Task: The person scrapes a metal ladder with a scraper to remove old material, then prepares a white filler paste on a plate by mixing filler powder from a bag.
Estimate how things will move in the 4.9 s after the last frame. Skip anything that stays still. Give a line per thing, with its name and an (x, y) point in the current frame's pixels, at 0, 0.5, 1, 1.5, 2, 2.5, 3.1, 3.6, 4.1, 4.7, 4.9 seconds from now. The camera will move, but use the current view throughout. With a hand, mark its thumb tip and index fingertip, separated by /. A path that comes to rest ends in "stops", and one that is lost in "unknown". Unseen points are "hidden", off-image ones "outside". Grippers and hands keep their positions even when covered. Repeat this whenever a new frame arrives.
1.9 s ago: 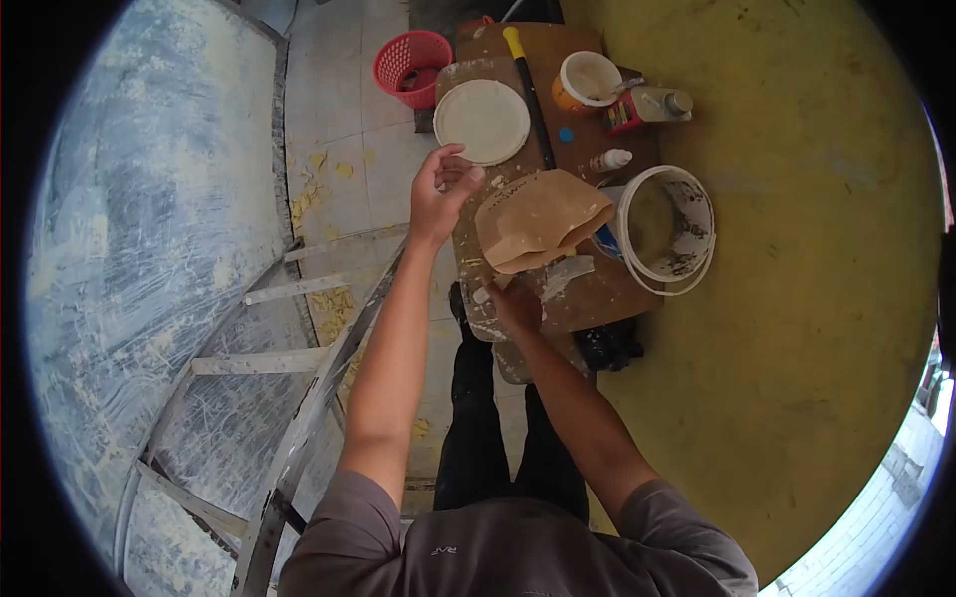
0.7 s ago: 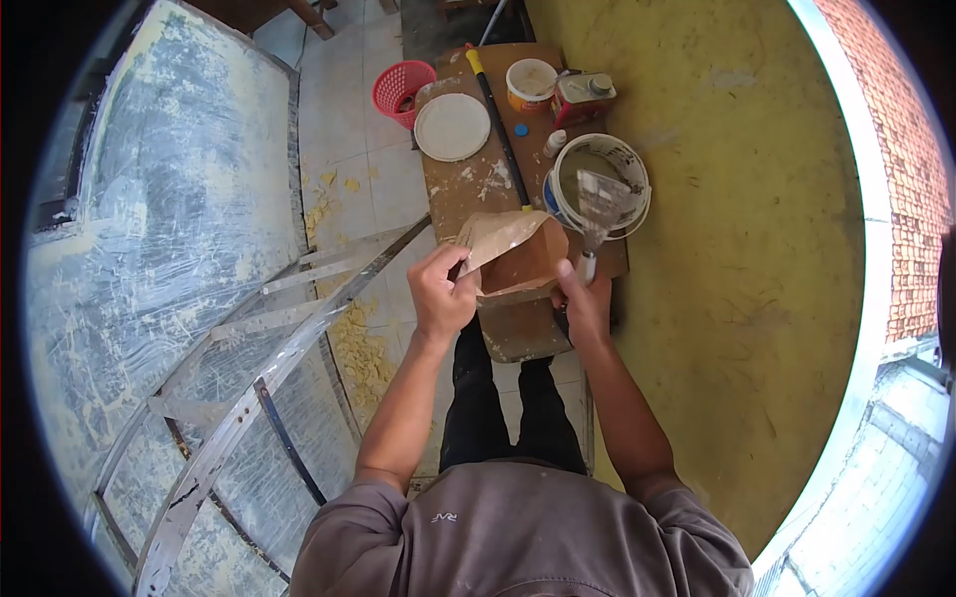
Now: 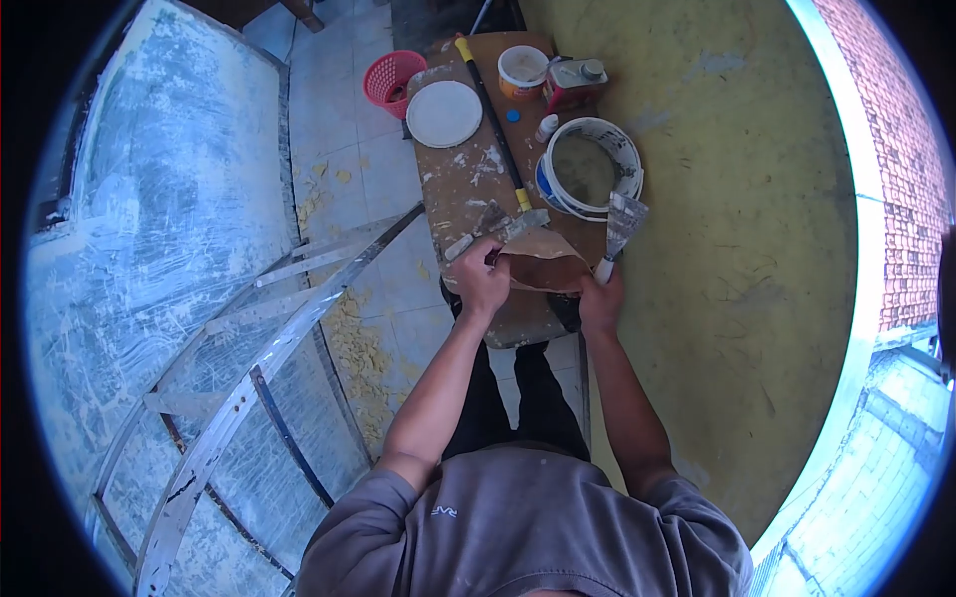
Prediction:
brown paper bag: (544, 263) (528, 266) (514, 265) (525, 254) (533, 259) stops
metal putty scraper: (618, 231) (563, 284) (527, 275) hidden hidden hidden hidden hidden hidden (535, 272) (546, 271)
round white plastic lid (plate): (444, 115) (444, 115) (444, 115) (444, 115) (444, 115) (444, 115) (444, 115) (441, 114) (398, 154) (389, 316) (400, 398)
left hand: (506, 253)/(501, 248) (521, 324)/(491, 244) (490, 315)/(473, 236) (515, 298)/(499, 243) (517, 280)/(500, 242) (515, 276)/(503, 240) (492, 270)/(485, 241) (422, 141)/(395, 147) (395, 178)/(383, 172) (378, 353)/(356, 315) (396, 428)/(362, 385)
right hand: (580, 271)/(591, 264) (583, 309)/(593, 301) (553, 292)/(560, 291) (534, 285)/(538, 278) (523, 281)/(524, 268) (549, 253)/(555, 242) (542, 280)/(546, 265) (518, 267)/(518, 255) (517, 268)/(517, 256) (556, 292)/(552, 281) (570, 295)/(564, 283)

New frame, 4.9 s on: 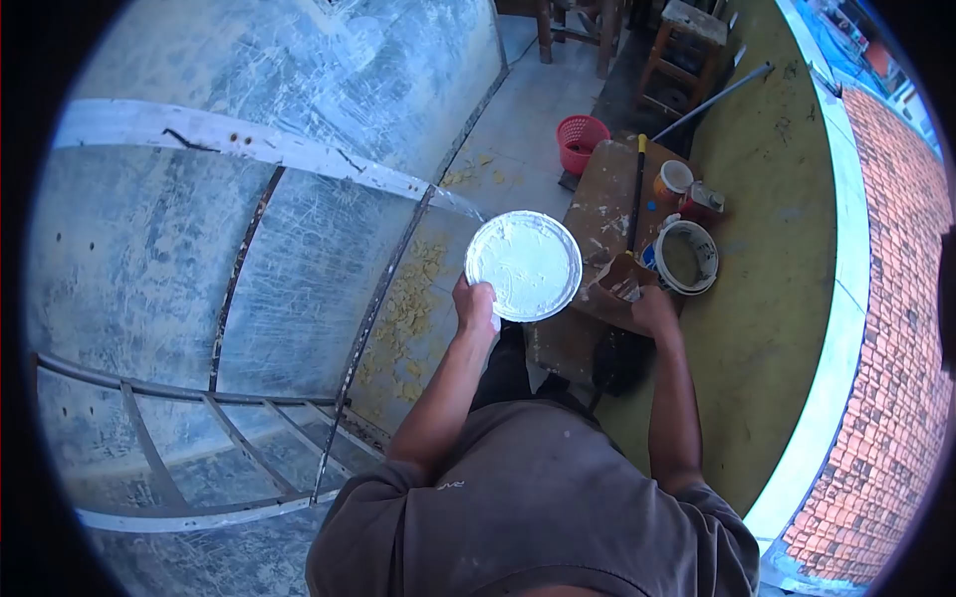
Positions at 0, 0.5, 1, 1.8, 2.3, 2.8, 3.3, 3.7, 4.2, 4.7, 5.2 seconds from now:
metal putty scraper: (629, 290) (619, 296) (614, 346) (608, 388) (584, 377) (514, 350) (475, 373) (454, 403) (424, 425) (411, 411) (409, 414)
round white plastic lid (plate): (523, 266) (522, 283) (620, 323) (612, 388) (567, 387) (494, 336) (456, 343) (452, 390) (417, 410) (411, 413) (402, 420)
left hand: (494, 289)/(490, 254) (485, 282)/(490, 261) (577, 339)/(606, 304) (580, 394)/(605, 367) (543, 398)/(561, 361) (480, 364)/(497, 330) (427, 325)/(452, 317) (425, 378)/(448, 369) (422, 431)/(418, 399) (425, 438)/(415, 406) (417, 439)/(405, 410)
right hand: (641, 301)/(639, 297) (630, 343)/(632, 303) (604, 384)/(620, 356) (596, 416)/(610, 396) (570, 407)/(578, 385) (517, 380)/(519, 360) (486, 400)/(478, 379) (465, 416)/(461, 406) (429, 431)/(428, 423) (416, 419)/(422, 407) (418, 409)/(423, 402)

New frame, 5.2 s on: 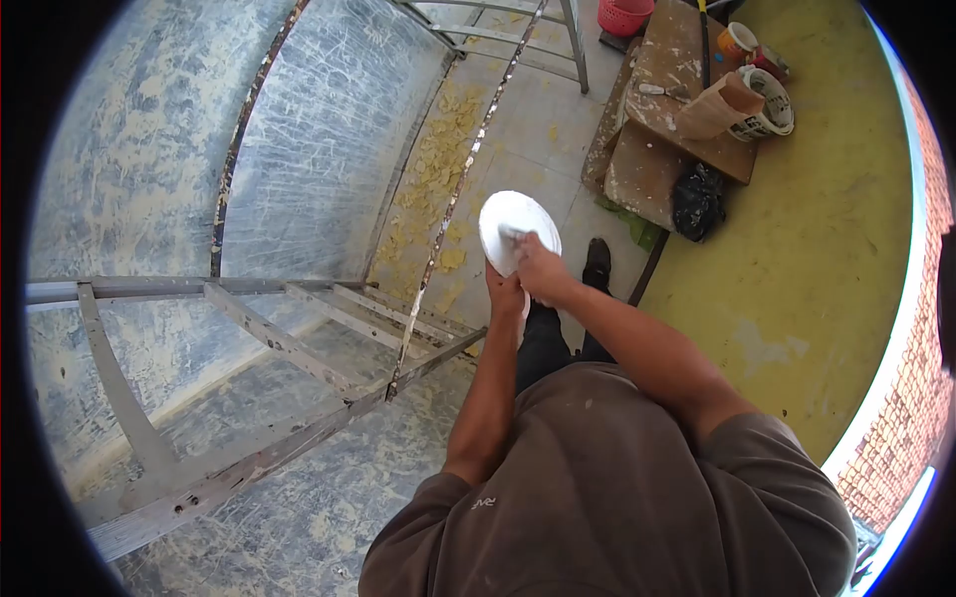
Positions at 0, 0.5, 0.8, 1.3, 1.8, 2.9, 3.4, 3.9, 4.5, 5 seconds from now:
metal putty scraper: (514, 239) (519, 230) (570, 190) (526, 223) (519, 235) (504, 224) (492, 227) (488, 224) (493, 198) (615, 142)
round white plastic lid (plate): (518, 239) (527, 261) (522, 244) (484, 234) (510, 227) (533, 231) (513, 238) (510, 238) (494, 233) (551, 198)
left hand: (531, 269)/(507, 235) (520, 286)/(504, 250) (485, 267)/(487, 230) (480, 274)/(476, 234) (510, 260)/(493, 230) (539, 260)/(523, 238) (526, 269)/(509, 247) (522, 273)/(507, 248) (517, 265)/(493, 237) (550, 254)/(542, 209)
right hand: (529, 228)/(530, 222) (529, 242)/(528, 229) (564, 216)/(577, 190) (552, 240)/(539, 212) (536, 254)/(523, 234) (513, 244)/(507, 228) (505, 243)/(505, 230) (503, 247)/(498, 237) (512, 209)/(515, 198) (612, 162)/(622, 159)

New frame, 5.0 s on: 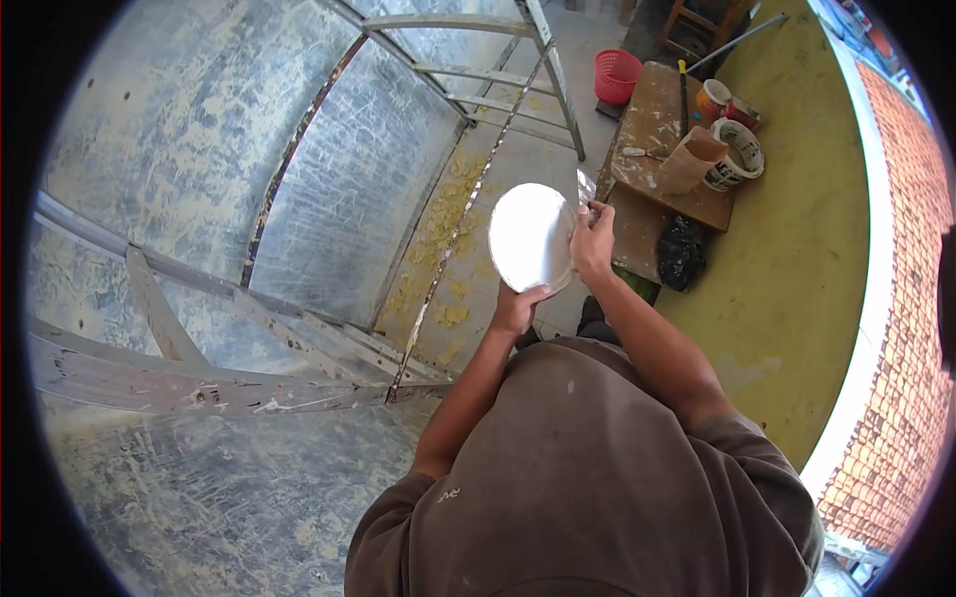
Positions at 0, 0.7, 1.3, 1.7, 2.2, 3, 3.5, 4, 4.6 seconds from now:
metal putty scraper: (586, 193) (535, 253) (507, 269) (506, 277) (517, 246) (517, 234) (525, 223) (511, 250) (602, 162)
round white plastic lid (plate): (533, 239) (533, 247) (511, 246) (510, 258) (530, 268) (520, 259) (547, 268) (538, 242) (546, 251)
left hand: (531, 283)/(527, 249) (528, 285)/(526, 245) (516, 283)/(510, 256) (507, 291)/(502, 260) (530, 298)/(525, 267) (529, 291)/(517, 263) (545, 294)/(524, 242) (543, 276)/(523, 238) (526, 283)/(530, 250)
right hand: (582, 208)/(592, 207) (556, 276)/(543, 250) (523, 284)/(513, 268) (518, 287)/(511, 274) (530, 263)/(529, 254) (523, 248)/(524, 243) (535, 239)/(536, 231) (528, 256)/(529, 244) (595, 187)/(608, 172)

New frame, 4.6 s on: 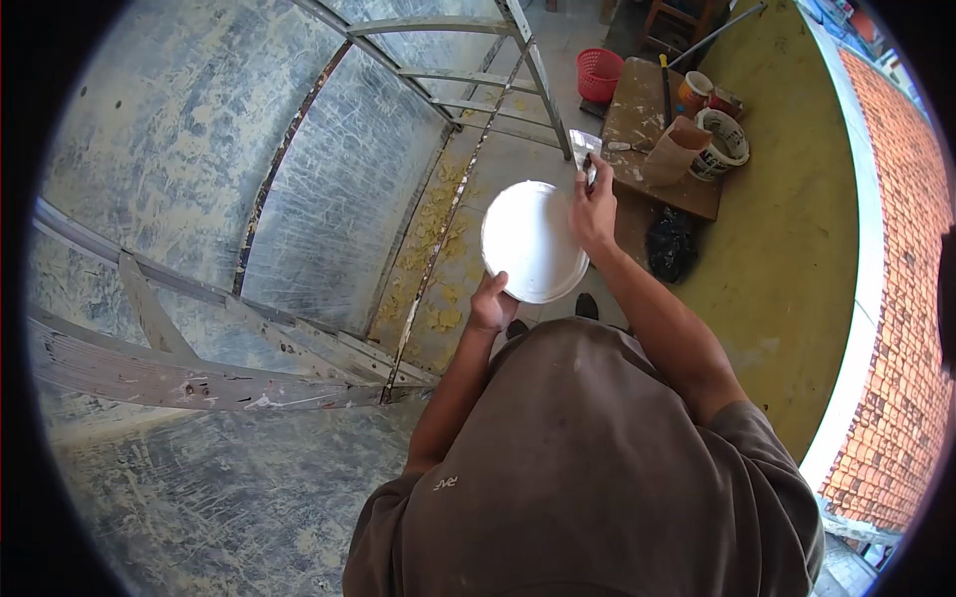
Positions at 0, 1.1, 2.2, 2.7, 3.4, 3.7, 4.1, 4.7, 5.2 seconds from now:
metal putty scraper: (586, 152) (574, 150) (525, 258) (513, 243) (517, 214) (582, 212) (579, 247) (598, 166) (573, 178)
round white plastic lid (plate): (535, 242) (563, 232) (523, 231) (514, 224) (513, 238) (523, 247) (559, 216) (602, 177) (547, 215)
left hand: (516, 274)/(519, 242) (561, 265)/(551, 227) (544, 251)/(527, 231) (524, 258)/(514, 227) (513, 273)/(501, 238) (517, 275)/(507, 245) (550, 254)/(549, 218) (606, 209)/(597, 182) (555, 246)/(533, 218)
right hand: (580, 177)/(592, 161) (575, 185)/(581, 152) (536, 279)/(529, 253) (527, 257)/(522, 232) (526, 223)/(526, 212) (584, 232)/(584, 218) (594, 267)/(591, 244) (611, 179)/(603, 175) (580, 189)/(576, 186)

